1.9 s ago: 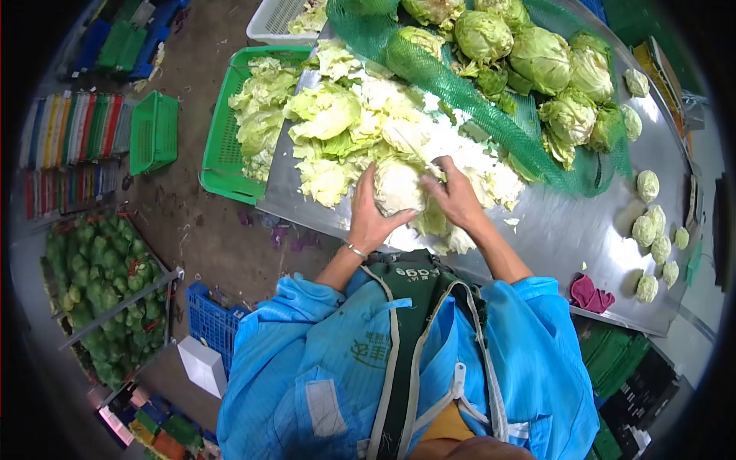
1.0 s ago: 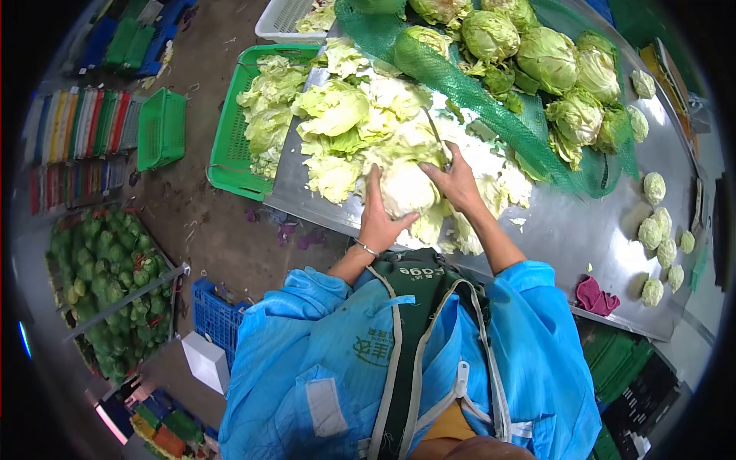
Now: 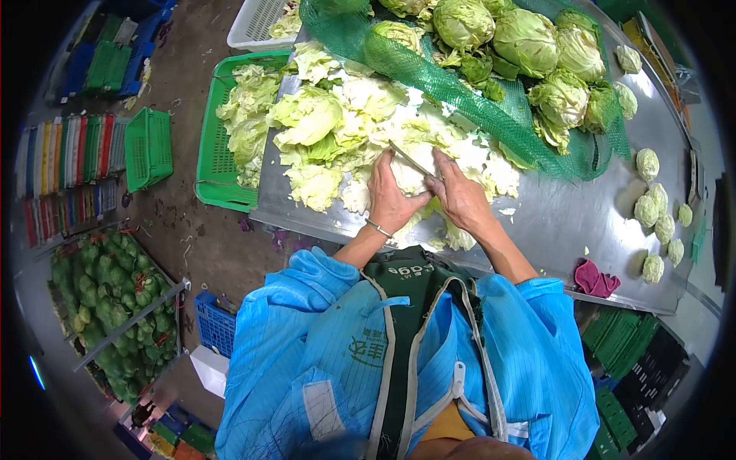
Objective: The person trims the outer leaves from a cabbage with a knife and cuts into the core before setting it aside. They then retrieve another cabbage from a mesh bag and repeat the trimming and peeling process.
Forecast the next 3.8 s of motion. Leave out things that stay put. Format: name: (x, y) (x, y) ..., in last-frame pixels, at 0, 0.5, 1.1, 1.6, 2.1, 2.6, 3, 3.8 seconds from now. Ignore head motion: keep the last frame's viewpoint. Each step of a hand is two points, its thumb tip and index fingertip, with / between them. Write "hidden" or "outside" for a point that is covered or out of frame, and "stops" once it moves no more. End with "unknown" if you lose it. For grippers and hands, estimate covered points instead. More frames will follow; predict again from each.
curved knife with wooden handle: (421, 170) (460, 142) (481, 157) (423, 151) (441, 148) (429, 165) (416, 173) (467, 151)
pale peeled cabbage: (412, 171) (426, 182) (394, 196) (396, 207) (379, 212) (396, 214) (385, 206) (399, 214)
left hand: (428, 191)/(391, 150) (428, 210)/(413, 160) (406, 214)/(365, 172) (403, 235)/(373, 177) (389, 230)/(361, 183) (395, 209)/(368, 166) (365, 181)/(376, 173) (392, 208)/(374, 173)
right hand: (429, 181)/(439, 153) (461, 147)/(462, 147) (462, 167)/(483, 146) (410, 170)/(427, 165) (425, 164)/(444, 148) (419, 184)/(422, 178) (405, 209)/(411, 178) (446, 171)/(452, 161)

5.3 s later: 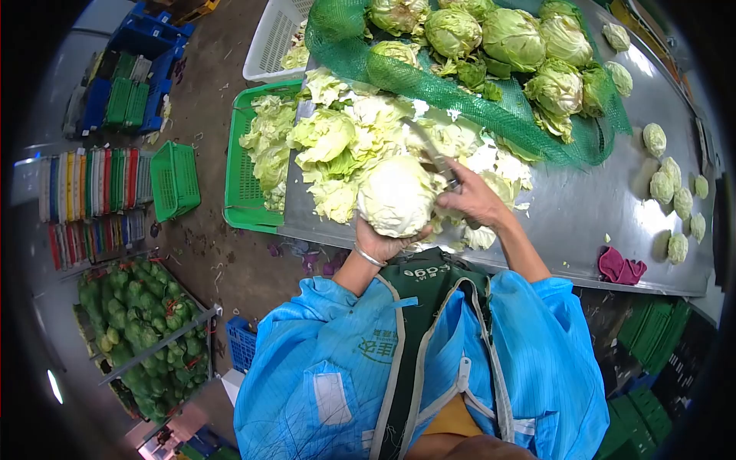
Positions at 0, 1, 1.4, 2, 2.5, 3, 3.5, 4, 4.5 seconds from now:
curved knife with wooden handle: (435, 156) (401, 201) (413, 169) (458, 137) (482, 143) (431, 182) (426, 155) (466, 152) (462, 177)
pale peeled cabbage: (396, 198) (389, 186) (396, 196) (392, 201) (391, 201) (392, 201) (399, 202) (393, 194) (419, 190)
left hand: (363, 187)/(405, 175) (348, 174)/(384, 170) (362, 180)/(390, 180) (351, 192)/(381, 180) (351, 190)/(376, 173) (348, 185)/(390, 175) (384, 205)/(381, 166) (359, 179)/(404, 172) (416, 201)/(386, 159)
right hand: (430, 201)/(431, 155) (408, 217)/(411, 169) (415, 184)/(416, 158) (440, 164)/(439, 164) (462, 162)/(469, 152) (426, 194)/(430, 182) (424, 191)/(425, 172) (444, 181)/(443, 163) (454, 176)/(447, 188)

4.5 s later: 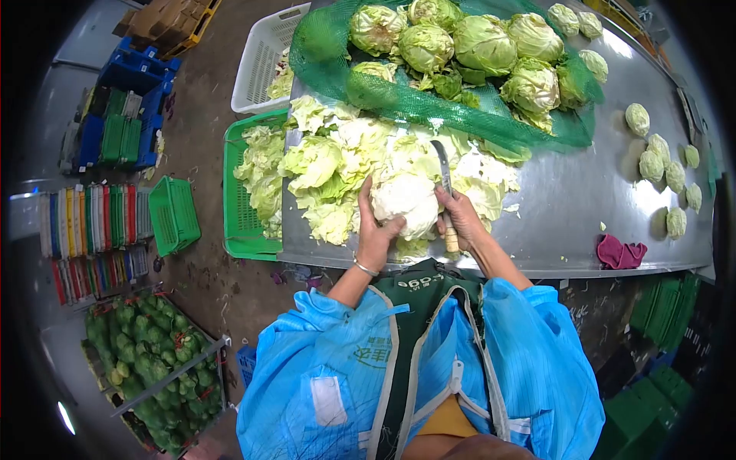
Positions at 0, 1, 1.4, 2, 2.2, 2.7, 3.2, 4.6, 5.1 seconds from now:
curved knife with wooden handle: (446, 187) (446, 180) (454, 171) (423, 225) (445, 224) (488, 197) (543, 244) (502, 234) (562, 176)
pale peeled cabbage: (406, 205) (409, 199) (403, 203) (404, 239) (413, 242) (408, 244) (538, 200) (669, 193) (669, 193)
large green cabbage: (485, 45) (485, 45) (485, 45) (485, 45) (485, 45) (485, 45) (485, 45) (485, 45) (487, 71)
left hand: (403, 216)/(372, 179) (418, 226)/(383, 164) (397, 215)/(383, 181) (364, 233)/(398, 212) (382, 231)/(404, 220) (365, 233)/(396, 221) (507, 225)/(506, 194) (436, 44)/(426, 26) (485, 87)/(468, 62)
right hand: (438, 188)/(433, 200) (436, 185)/(428, 187) (438, 188)/(444, 191) (456, 228)/(454, 220) (460, 229)/(461, 220) (489, 217)/(491, 206) (563, 220)/(542, 216) (490, 245)/(486, 248) (550, 177)/(546, 178)

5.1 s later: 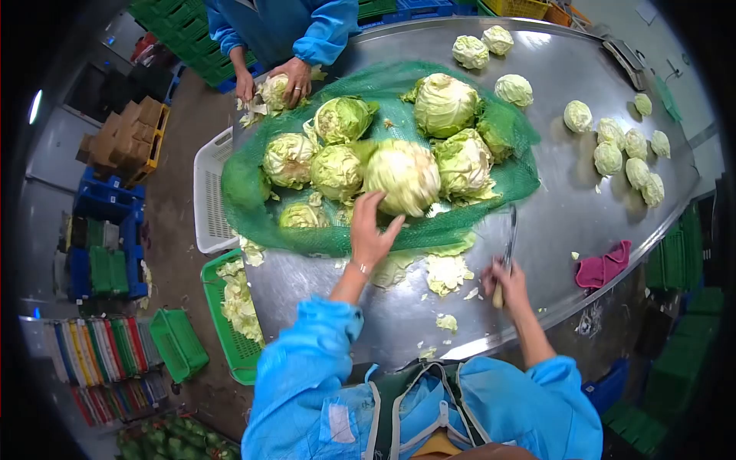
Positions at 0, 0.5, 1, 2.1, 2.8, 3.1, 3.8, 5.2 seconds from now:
curved knife with wooden handle: (508, 253) (471, 208) (383, 301) (398, 334) (371, 311) (391, 282) (360, 296) (364, 277)
large green cabbage: (401, 177) (420, 215) (362, 333) (363, 326) (326, 327) (313, 331) (355, 327) (361, 332)
left hand: (400, 206)/(376, 184) (410, 230)/(383, 198) (364, 356)/(321, 340) (375, 338)/(335, 315) (324, 346)/(286, 329) (302, 347)/(278, 329) (345, 336)/(320, 331) (358, 354)/(320, 334)
right hand: (494, 263)/(492, 260) (455, 221)/(457, 208) (386, 325)/(385, 313) (398, 345)/(405, 333) (388, 332)/(385, 318) (397, 307)/(394, 298) (365, 309)/(371, 291) (367, 284)/(369, 271)

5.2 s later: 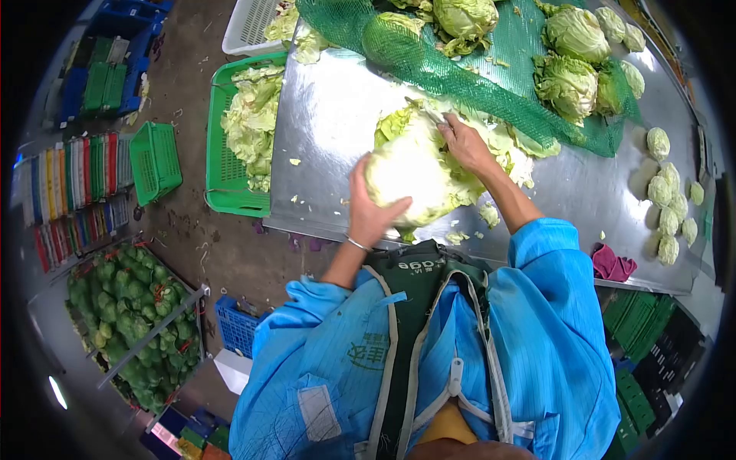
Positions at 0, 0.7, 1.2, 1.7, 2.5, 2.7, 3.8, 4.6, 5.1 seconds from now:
curved knife with wooden handle: (439, 122) (423, 125) (410, 127) (432, 143) (452, 115) (430, 148) (422, 115) (481, 140) (397, 173)
large green cabbage: (408, 179) (398, 179) (402, 178) (392, 174) (411, 157) (400, 161) (412, 146) (398, 168) (386, 166)
left hand: (405, 202)/(365, 159) (396, 196)/(357, 158) (401, 189)/(371, 152) (398, 193)/(349, 165) (404, 189)/(380, 121) (426, 184)/(362, 142) (428, 160)/(380, 117) (418, 189)/(371, 127) (408, 186)/(346, 154)
right hand: (443, 129)/(445, 119) (441, 170)/(445, 138) (426, 141)/(431, 126) (445, 154)/(453, 148) (449, 144)/(451, 134) (436, 164)/(443, 135) (434, 125)/(445, 127) (481, 155)/(486, 138) (412, 178)/(419, 139)

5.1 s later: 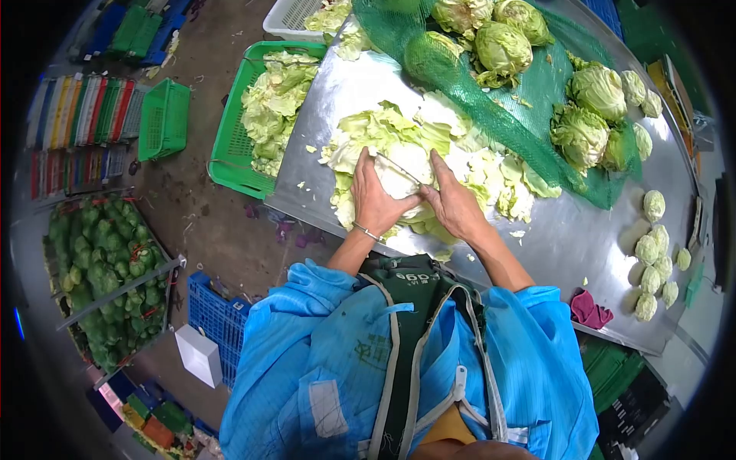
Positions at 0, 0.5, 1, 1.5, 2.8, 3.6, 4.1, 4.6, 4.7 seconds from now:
curved knife with wooden handle: (412, 179) (441, 134) (453, 193) (414, 128) (412, 164) (439, 133) (490, 162) (456, 181) (466, 177)
large green cabbage: (403, 171) (411, 166) (410, 180) (419, 187) (374, 195) (391, 186) (408, 203) (428, 180) (434, 176)
left hand: (419, 195)/(368, 151) (428, 189)/(389, 143) (424, 204)/(380, 154) (428, 214)/(399, 159) (373, 203)/(352, 163) (341, 175)/(385, 167) (372, 182)/(403, 189) (414, 183)/(414, 193) (421, 217)/(393, 187)
right hand: (425, 187)/(439, 153) (438, 142)/(447, 133) (435, 194)/(450, 158) (421, 144)/(426, 134) (402, 193)/(404, 176) (424, 173)/(425, 157) (469, 188)/(473, 182) (444, 208)/(459, 177) (449, 203)/(465, 180)

